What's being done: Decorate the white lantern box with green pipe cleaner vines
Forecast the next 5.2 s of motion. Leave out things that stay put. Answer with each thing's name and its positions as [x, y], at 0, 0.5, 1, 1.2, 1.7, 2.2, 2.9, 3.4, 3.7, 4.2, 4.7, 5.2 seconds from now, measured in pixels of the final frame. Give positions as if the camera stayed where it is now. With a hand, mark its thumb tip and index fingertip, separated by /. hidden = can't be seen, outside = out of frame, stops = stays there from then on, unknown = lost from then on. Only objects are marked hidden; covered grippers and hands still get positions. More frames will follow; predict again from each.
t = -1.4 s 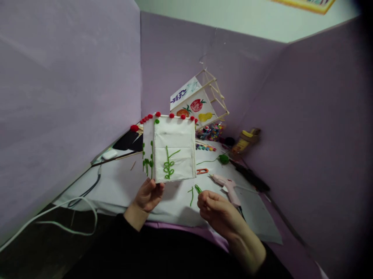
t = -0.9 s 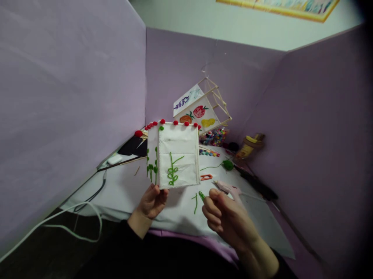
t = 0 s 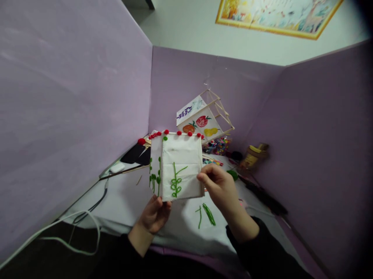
right hand: [197, 173]/[203, 180] [192, 168]/[189, 165] [189, 168]/[187, 169] [186, 173]/[185, 175] [193, 175]/[189, 176] [189, 171]/[184, 176] [183, 172]/[183, 175] [181, 170]/[179, 173] [180, 171]/[179, 173] [184, 172]/[181, 175] [182, 171]/[181, 172] [189, 171]/[187, 170]

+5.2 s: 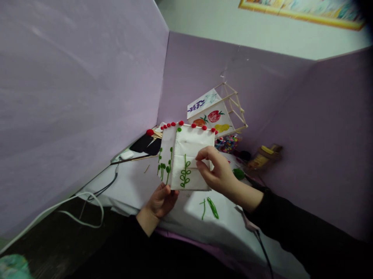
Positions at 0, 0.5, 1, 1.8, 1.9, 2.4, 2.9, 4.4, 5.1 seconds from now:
left hand: [170, 187]/[170, 182] [169, 188]/[169, 182] [169, 188]/[169, 181] [170, 188]/[170, 181] [170, 188]/[170, 178] [170, 188]/[169, 175] [171, 188]/[172, 169] [168, 188]/[168, 183] [166, 188]/[165, 183]
right hand: [200, 162]/[198, 162] [202, 180]/[199, 173] [191, 182]/[189, 170] [197, 182]/[196, 172] [196, 182]/[193, 171] [199, 183]/[198, 174] [195, 183]/[191, 176] unknown

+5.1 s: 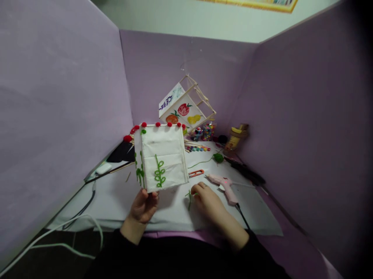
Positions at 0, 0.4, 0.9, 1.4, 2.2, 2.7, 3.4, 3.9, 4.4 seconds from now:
right hand: [196, 195]/[191, 197] [189, 188]/[186, 192] [213, 182]/[216, 189] [264, 199]/[258, 190] [200, 180]/[199, 184] [256, 178]/[254, 176] [270, 175]/[271, 195] [259, 188]/[265, 197] [249, 186]/[261, 194]

